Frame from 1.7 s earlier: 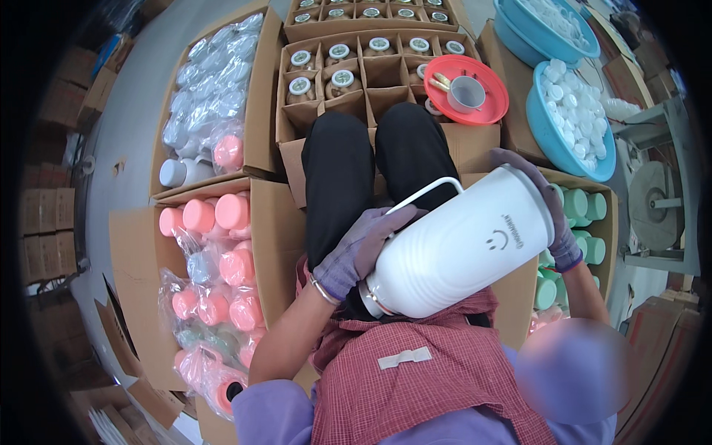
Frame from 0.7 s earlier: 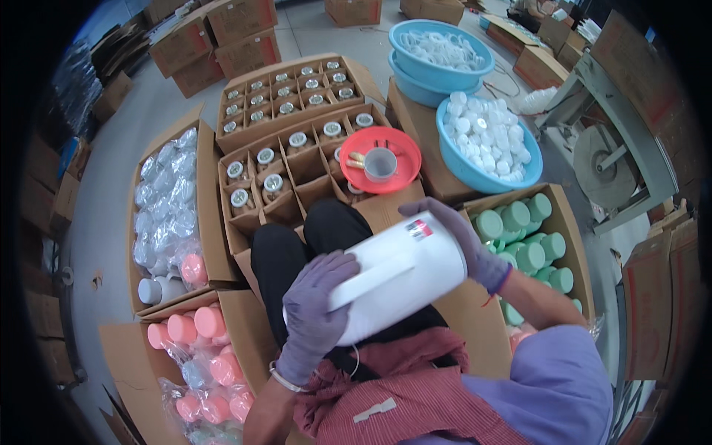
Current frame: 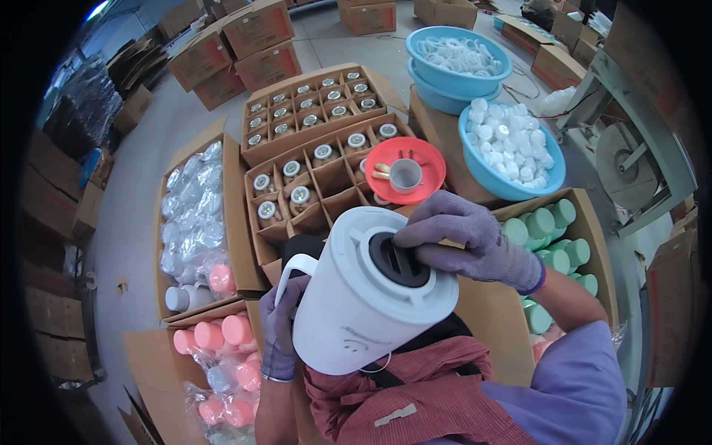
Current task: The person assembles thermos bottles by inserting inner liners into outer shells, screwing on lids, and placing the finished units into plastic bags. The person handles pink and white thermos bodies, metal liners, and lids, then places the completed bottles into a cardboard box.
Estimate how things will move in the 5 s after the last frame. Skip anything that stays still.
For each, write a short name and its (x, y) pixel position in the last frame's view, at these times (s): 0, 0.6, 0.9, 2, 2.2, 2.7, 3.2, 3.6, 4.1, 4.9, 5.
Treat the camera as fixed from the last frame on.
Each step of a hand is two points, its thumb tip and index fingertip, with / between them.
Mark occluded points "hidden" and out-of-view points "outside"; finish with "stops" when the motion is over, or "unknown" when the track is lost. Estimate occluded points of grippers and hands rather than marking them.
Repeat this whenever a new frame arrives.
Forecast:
white thermos body: (373, 295) (258, 301) (258, 323) (363, 320) (365, 320) (363, 329) (368, 337) (366, 346) (370, 356) (368, 353) (368, 346)
copper neck ring: (374, 356) (374, 356) (364, 337) (335, 281) (337, 279) (349, 308) (350, 317) (348, 334) (354, 347) (356, 341) (354, 333)
left hand: (296, 284)/(313, 282) (183, 272)/(188, 258) (171, 293)/(173, 255) (323, 278)/(318, 259) (334, 283)/(320, 262) (348, 336)/(318, 289) (349, 345)/(331, 313) (343, 326)/(335, 287) (317, 355)/(314, 307) (340, 358)/(339, 305) (343, 346)/(346, 308)
right hand: (424, 257)/(407, 233) (362, 284)/(357, 275) (363, 332)/(357, 312) (379, 297)/(357, 248) (375, 284)/(365, 246) (379, 337)/(374, 272) (384, 330)/(378, 303) (374, 344)/(373, 322) (375, 344)/(371, 313) (373, 321)/(355, 296) (373, 315)/(358, 285)

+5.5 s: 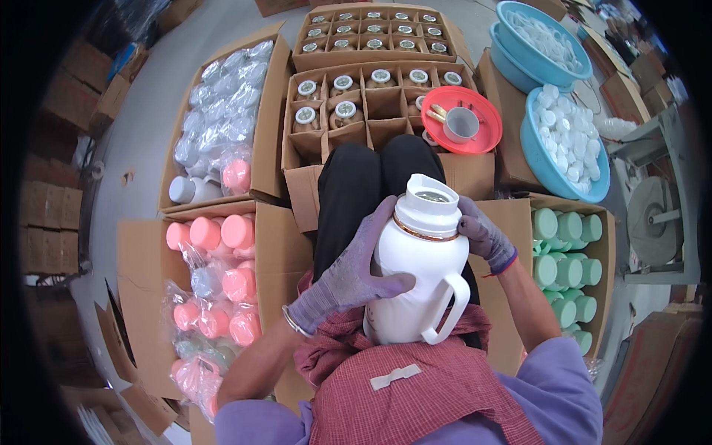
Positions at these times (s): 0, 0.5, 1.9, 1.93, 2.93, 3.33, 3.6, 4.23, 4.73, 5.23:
white thermos body: (416, 269) (416, 269) (404, 277) (402, 278) (373, 283) (392, 264) (396, 267) (394, 264) (399, 263) (406, 269)
copper neck ring: (425, 231) (424, 228) (407, 253) (404, 253) (363, 262) (386, 242) (400, 248) (394, 238) (398, 229) (414, 231)
white stopper: hidden hidden hidden hidden hidden (566, 160) (515, 128) (390, 189) (398, 181) hidden
grey cup lid: (461, 123) (461, 123) (461, 123) (461, 123) (461, 123) (461, 123) (461, 123) (461, 123) (434, 123) (398, 183)
left hand: (415, 286)/(390, 203) (411, 291)/(386, 215) (389, 288)/(375, 221) (386, 286)/(373, 222) (320, 270)/(314, 227) (367, 232)/(360, 190) (393, 244)/(379, 189) (380, 227)/(373, 187) (383, 225)/(373, 183) (371, 220)/(375, 195)
right hand: (453, 227)/(418, 193) (431, 230)/(428, 190) (420, 273)/(444, 239) (414, 276)/(441, 241) (521, 132)/(531, 124) (555, 164)/(561, 161) (525, 137)/(522, 121) (395, 179)/(379, 151) (441, 132)/(443, 107) (412, 194)/(389, 169)

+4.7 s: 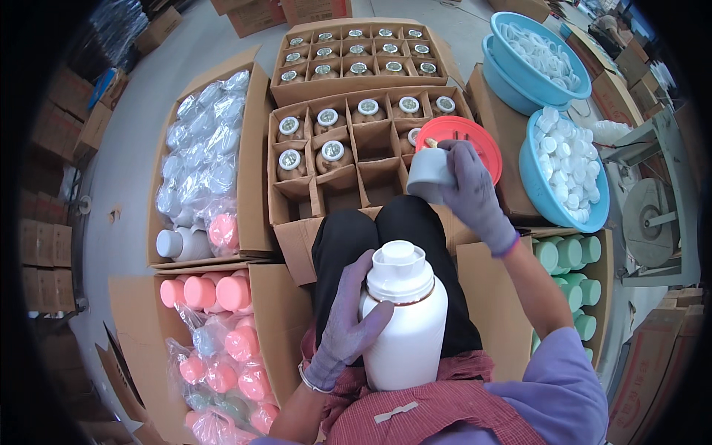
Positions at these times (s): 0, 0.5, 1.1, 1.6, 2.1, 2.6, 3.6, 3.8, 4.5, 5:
white thermos body: (403, 328) (412, 326) (431, 342) (425, 363) (396, 198) (404, 311) (403, 326) stops
copper neck ring: (400, 298) (418, 298) (455, 330) (486, 299) (522, 256) (397, 258) (393, 284) stops
grey cup lid: (432, 174) (402, 276) (461, 324) (449, 375) (541, 252) (393, 227) (390, 251) stops
clear plastic bag: hidden hidden hidden hidden hidden (203, 190) (217, 181) (175, 133) (342, 128) (393, 261)
left hand: (386, 305)/(371, 256) (373, 299)/(375, 269) (389, 297)/(408, 307) (418, 328)/(426, 305) (430, 344)/(443, 321) (305, 258)/(313, 258) (207, 176)/(210, 184) (159, 143)/(160, 133) (322, 172)/(326, 156) (341, 365)/(345, 347)
right hand: (439, 181)/(441, 155) (418, 290)/(392, 265) (481, 353)/(470, 301) (445, 426)/(397, 394) (576, 186)/(537, 199) (398, 190)/(378, 191) (336, 186)/(335, 190) (292, 175)/(297, 155) (378, 185)/(375, 124) (442, 356)/(445, 351)

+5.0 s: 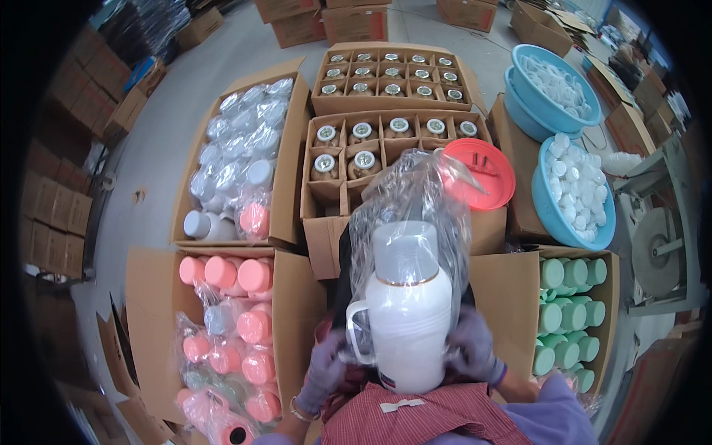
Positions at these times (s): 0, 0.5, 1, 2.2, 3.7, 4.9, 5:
white thermos body: (408, 328) (372, 332) (175, 322) hidden (199, 315) stops
copper neck ring: (406, 280) (328, 302) hidden hidden hidden hidden hidden
grey cup lid: (405, 251) (311, 279) (152, 359) hidden (190, 313) stops
clear plastic bag: (409, 250) (333, 309) (163, 337) hidden (193, 313) stops
pink thermos body: (263, 287) (263, 287) (263, 287) (247, 264) (415, 300) (405, 289) (400, 288)
pink cup lid: (254, 276) (254, 276) (254, 276) (135, 313) (358, 183) (467, 180) (467, 180)
pink base cap with black center: hidden hidden hidden (331, 215) (417, 240) (406, 233) (398, 202)
left hand: (349, 351)/(355, 335) (323, 346)/(327, 327) (193, 344)/(188, 340) (135, 347)/(126, 289) (350, 179)/(357, 190) (332, 243)/(341, 211) (381, 249)/(373, 198)
right hand: (446, 350)/(449, 344) (446, 381)/(435, 375) (319, 309)/(304, 300) (317, 216)/(315, 184) (384, 256)/(391, 254) (461, 229)/(448, 198) (421, 241)/(405, 222)

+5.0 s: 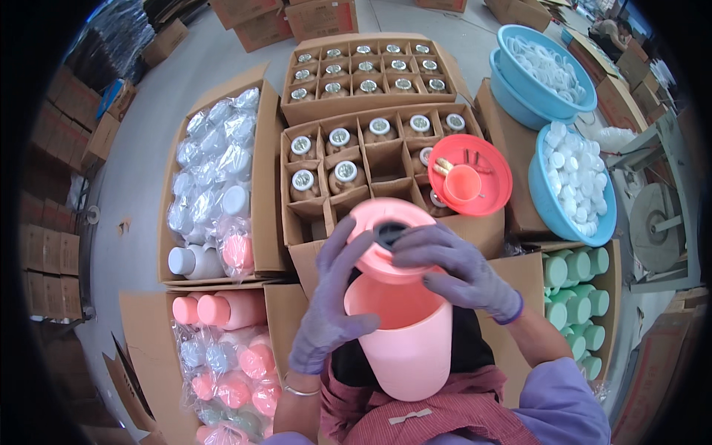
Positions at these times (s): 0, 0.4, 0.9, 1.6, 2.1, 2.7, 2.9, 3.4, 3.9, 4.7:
pink thermos body: (403, 334) (406, 325) (406, 325) (406, 325) (405, 337) (412, 348) (411, 346) (410, 355) (470, 347) (466, 361)
pink base cap with black center: (392, 238) (371, 214) (307, 192) (279, 196) (306, 261) (390, 268) (398, 280) (399, 293) (514, 301) (497, 339)
silver glass liner: (346, 176) (346, 176) (346, 176) (328, 161) (398, 257) (401, 304) hidden hidden hidden hidden
left hand: (378, 305)/(362, 238) (372, 223)/(369, 207) (294, 191)/(301, 188) (290, 198)/(313, 184) (365, 262)/(349, 223) (368, 302)/(367, 268) (377, 304)/(380, 277) (354, 288)/(379, 275) (413, 354)/(420, 340) (434, 338)/(443, 323)
right hand: (422, 281)/(402, 263) (376, 170)/(373, 165) (318, 209)/(325, 209) (327, 184)/(321, 146) (416, 262)/(422, 157) (437, 237)/(428, 227) (434, 253)/(415, 237) (434, 289)/(412, 283) (505, 300)/(506, 259) (492, 328)/(480, 303)

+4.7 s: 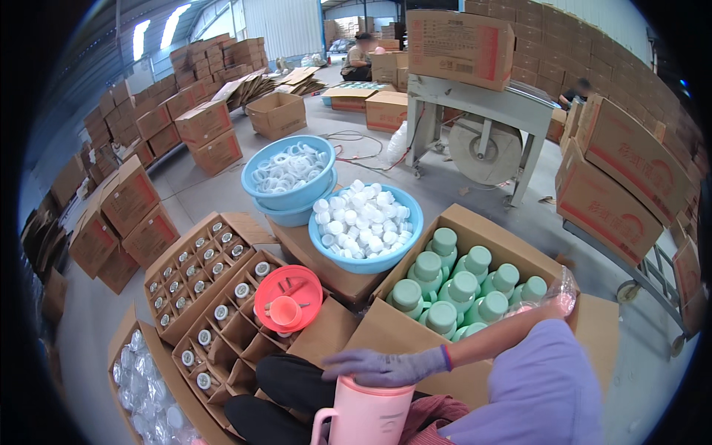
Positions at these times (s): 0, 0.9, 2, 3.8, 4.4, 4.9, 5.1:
pink thermos body: (369, 414) (352, 417) (320, 442) outside outside outside (271, 434)
pink base cap with black center: (376, 384) (349, 369) (287, 419) (268, 419) outside outside (200, 443)
white stopper: hidden hidden hidden hidden hidden (382, 216) (341, 244)
left hand: (331, 418)/(330, 405) (313, 420)/(317, 415) (289, 413)/(280, 396) outside outside outside outside
right hand: (354, 383)/(330, 376) (355, 384)/(306, 367) (305, 431)/(241, 424) (272, 428)/(240, 414) (351, 195)/(360, 183) (369, 229)/(374, 206) (332, 258)/(331, 245)

